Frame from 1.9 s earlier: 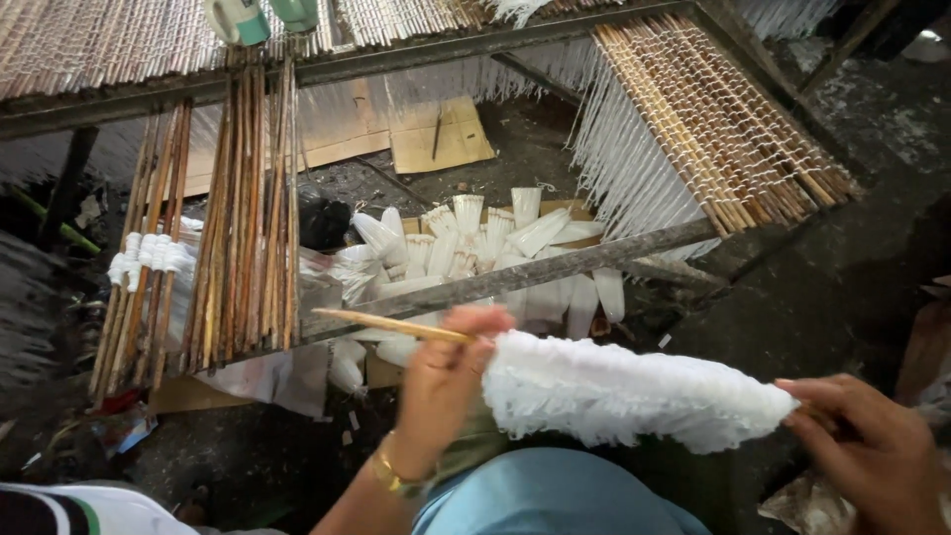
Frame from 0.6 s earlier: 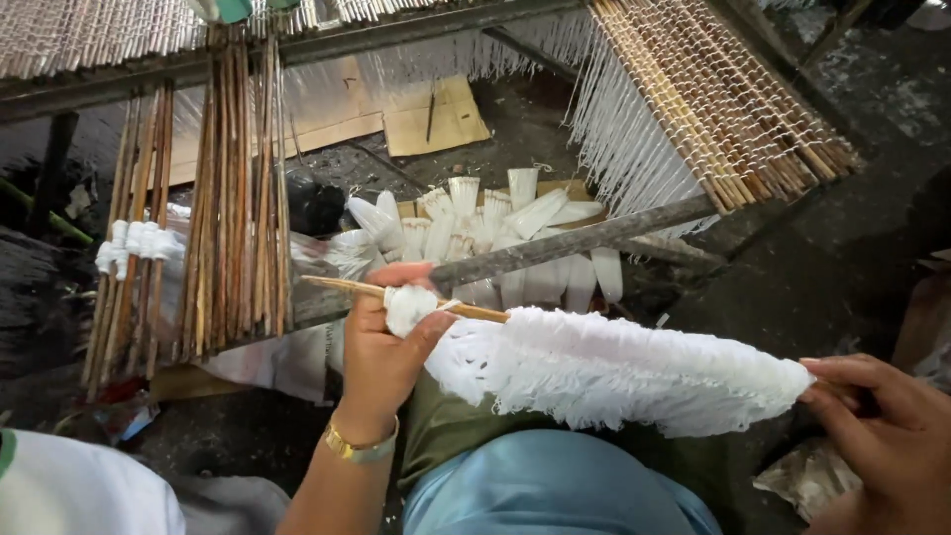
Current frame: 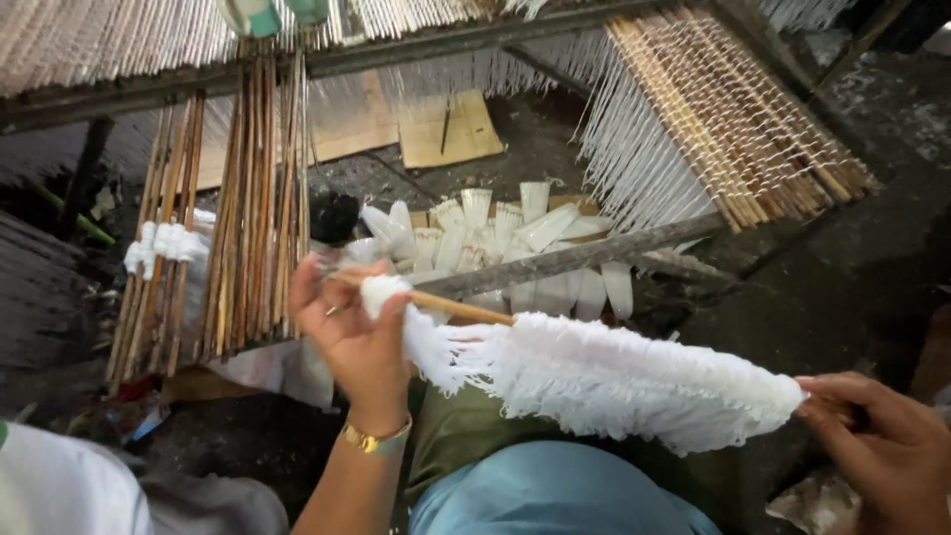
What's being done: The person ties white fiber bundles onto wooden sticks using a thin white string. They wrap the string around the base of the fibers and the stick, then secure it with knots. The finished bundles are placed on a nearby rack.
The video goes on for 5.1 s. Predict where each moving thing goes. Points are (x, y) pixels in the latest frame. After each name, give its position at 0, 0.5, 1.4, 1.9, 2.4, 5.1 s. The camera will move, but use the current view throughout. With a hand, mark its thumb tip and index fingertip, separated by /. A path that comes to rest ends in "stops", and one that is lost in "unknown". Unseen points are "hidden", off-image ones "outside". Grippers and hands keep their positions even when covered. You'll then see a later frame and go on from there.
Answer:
light wooden stick packed with white strings: (624, 372) (631, 377) (516, 75) (458, 185) (453, 168) (453, 168)
small bundle of white strings: (413, 327) (394, 328) (470, 394) (470, 394) (448, 406) (408, 275)
left hand: (403, 293)/(313, 264) (341, 288)/(326, 273) (539, 405)/(539, 400) (538, 401)/(536, 397) (524, 407)/(526, 399) (356, 222)/(380, 202)
right hand: (796, 401)/(804, 378) (803, 408)/(805, 387) (581, 204)/(574, 157) (482, 239)/(460, 226) (297, 306)/(295, 263) (843, 381)/(844, 370)

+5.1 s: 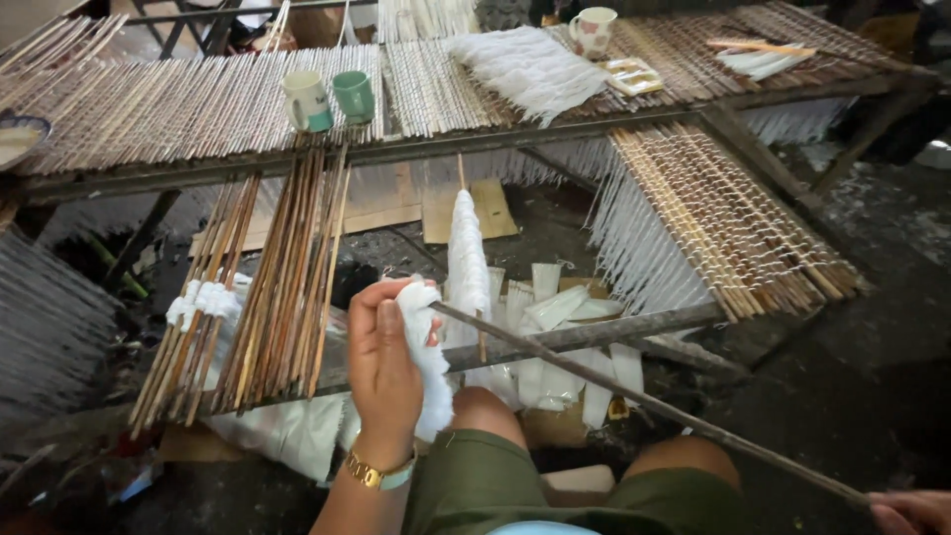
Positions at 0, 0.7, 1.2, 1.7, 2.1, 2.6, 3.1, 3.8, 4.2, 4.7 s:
small bundle of white strings: (425, 354) (460, 371) (663, 472) (587, 414) (600, 451) (599, 435) (596, 445) (594, 441) (603, 429) (601, 438)
long dark wooden stick: (654, 404) (547, 376) (589, 414) (530, 377) (549, 380) (517, 370) (526, 363) (507, 356) (500, 354) (492, 343)
left hand: (386, 306)/(407, 290) (449, 321)/(450, 303) (479, 361)/(500, 363) (576, 409)/(580, 390) (592, 426)/(592, 425) (563, 400)/(582, 388) (569, 412)/(576, 406) (552, 393)/(575, 384) (581, 417)/(585, 408) (543, 394)/(548, 394)
right hand: (864, 497)/(865, 484) (723, 477)/(710, 469) (652, 456)/(644, 424) (619, 409)/(603, 379) (644, 420)/(620, 391) (615, 413)/(606, 398) (617, 409)/(610, 387) (613, 406)/(599, 393) (623, 406)/(606, 404) (611, 412)/(605, 392)

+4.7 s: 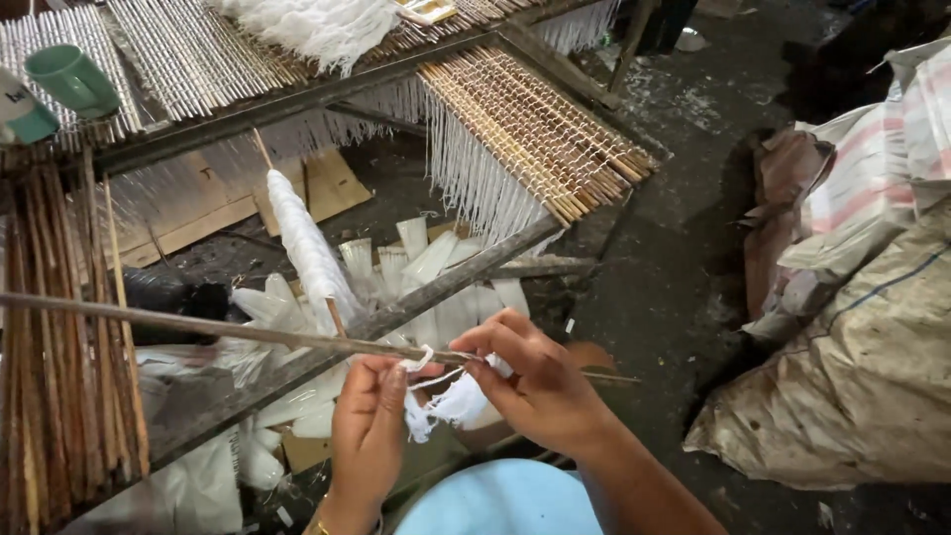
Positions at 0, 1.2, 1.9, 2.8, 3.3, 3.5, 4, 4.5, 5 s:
small bundle of white strings: (470, 392) (479, 393) (483, 385) (487, 375) (482, 385) (471, 391) (466, 399) (476, 394) (474, 386)
long dark wooden stick: (327, 343) (371, 328) (336, 342) (376, 324) (353, 339) (363, 329) (323, 348) (366, 338) (368, 338)
left hand: (403, 372)/(410, 369) (432, 375)/(431, 356) (449, 380)/(449, 376) (459, 380)/(467, 373) (461, 382)/(472, 371) (398, 365)/(421, 360) (442, 379)/(442, 381) (384, 365)/(408, 364) (401, 364)/(423, 350)
right hand: (470, 365)/(458, 349) (478, 354)/(491, 348) (465, 370)/(477, 352) (486, 348)/(482, 344) (462, 376)/(474, 350) (475, 363)/(481, 349) (464, 371)/(472, 361) (470, 367)/(484, 350) (474, 361)/(485, 348)

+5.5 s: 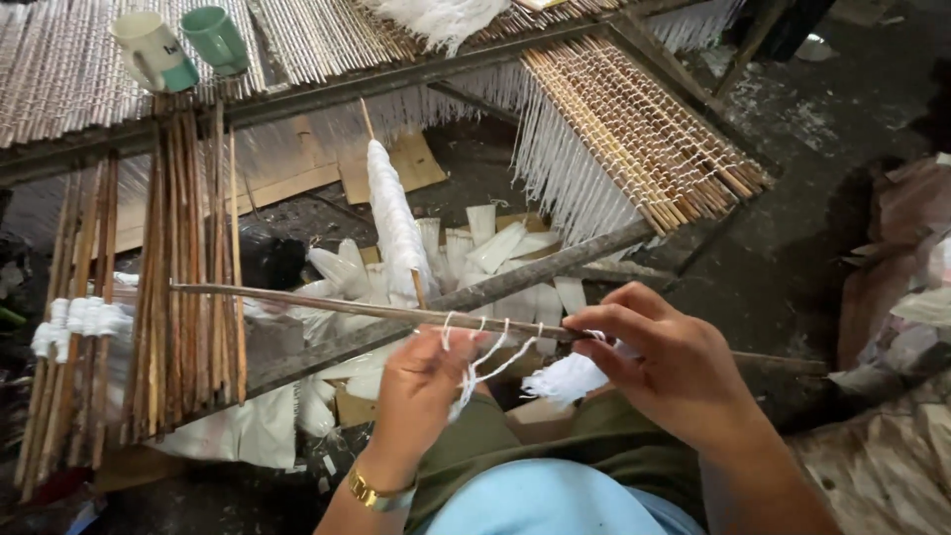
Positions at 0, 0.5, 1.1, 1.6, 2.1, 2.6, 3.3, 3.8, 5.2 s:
small bundle of white strings: (572, 373) (535, 387) (612, 375) (714, 331) (654, 382) (596, 376) (613, 408) (607, 402) (602, 382)
long dark wooden stick: (498, 325) (453, 307) (555, 296) (623, 195) (560, 332) (427, 332) (443, 297) (420, 318) (433, 287)
left hand: (469, 345)/(488, 334) (420, 318)/(436, 338) (342, 300)/(360, 313) (374, 351)/(400, 369) (601, 355)/(633, 324) (601, 379)/(602, 358) (522, 359)/(540, 352) (582, 384)/(592, 379) (560, 392)/(577, 379)
right hand: (581, 346)/(568, 325) (550, 341)/(533, 324) (626, 316)/(620, 308) (803, 239)/(797, 220) (682, 372)/(655, 337) (625, 372)/(641, 328) (630, 364)/(659, 364) (603, 380)/(636, 368) (611, 360)/(632, 357)

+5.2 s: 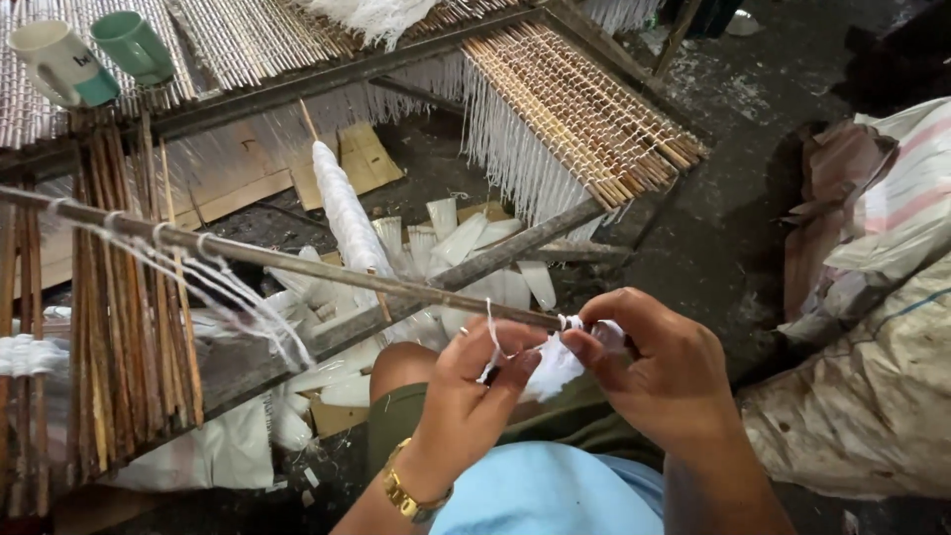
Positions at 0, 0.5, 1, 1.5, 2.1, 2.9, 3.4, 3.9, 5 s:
small bundle of white strings: (560, 358) (544, 374) (542, 366) (549, 373) (544, 364) (581, 363) (582, 360) (566, 367) (676, 316)
long dark wooden stick: (386, 284) (378, 298) (380, 292) (373, 287) (345, 305) (380, 275) (373, 280) (381, 295) (572, 186)
left hand: (520, 372)/(535, 358) (502, 339)/(513, 338) (484, 338)/(497, 331) (520, 343)/(523, 337) (530, 345)/(544, 339) (391, 309)/(422, 298) (430, 318)/(423, 317) (445, 329)/(461, 346) (364, 317)/(393, 347)
right hand: (567, 336)/(587, 330) (555, 341)/(586, 337) (578, 326)/(580, 325) (574, 327)/(577, 325) (538, 342)/(567, 327) (610, 324)/(602, 308) (612, 329)/(604, 311) (589, 329)/(583, 315) (751, 231)/(739, 224)

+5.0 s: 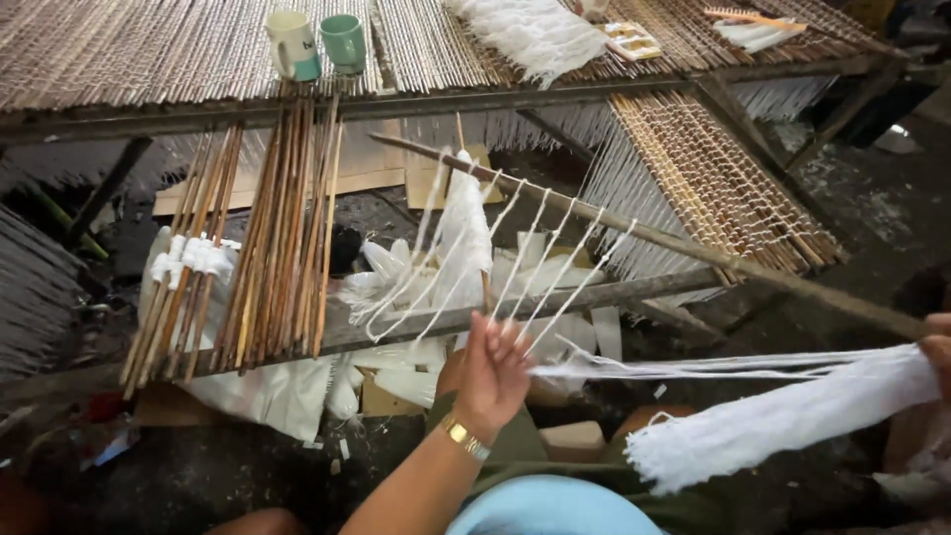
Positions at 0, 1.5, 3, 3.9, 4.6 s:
small bundle of white strings: (780, 412) (753, 434) (709, 424) (702, 425) (702, 417)
long dark wooden stick: (698, 253) (585, 295) (558, 277) (554, 270) (551, 274)
left hand: (476, 313)/(493, 348) (727, 406)/(754, 410) (630, 344)/(650, 357) (659, 356)/(674, 364) (650, 368)/(665, 365)
right hand: (895, 350)/(880, 339) (801, 414)/(788, 405) (766, 397)/(753, 391) (761, 400)/(754, 385) (766, 395)/(741, 373)

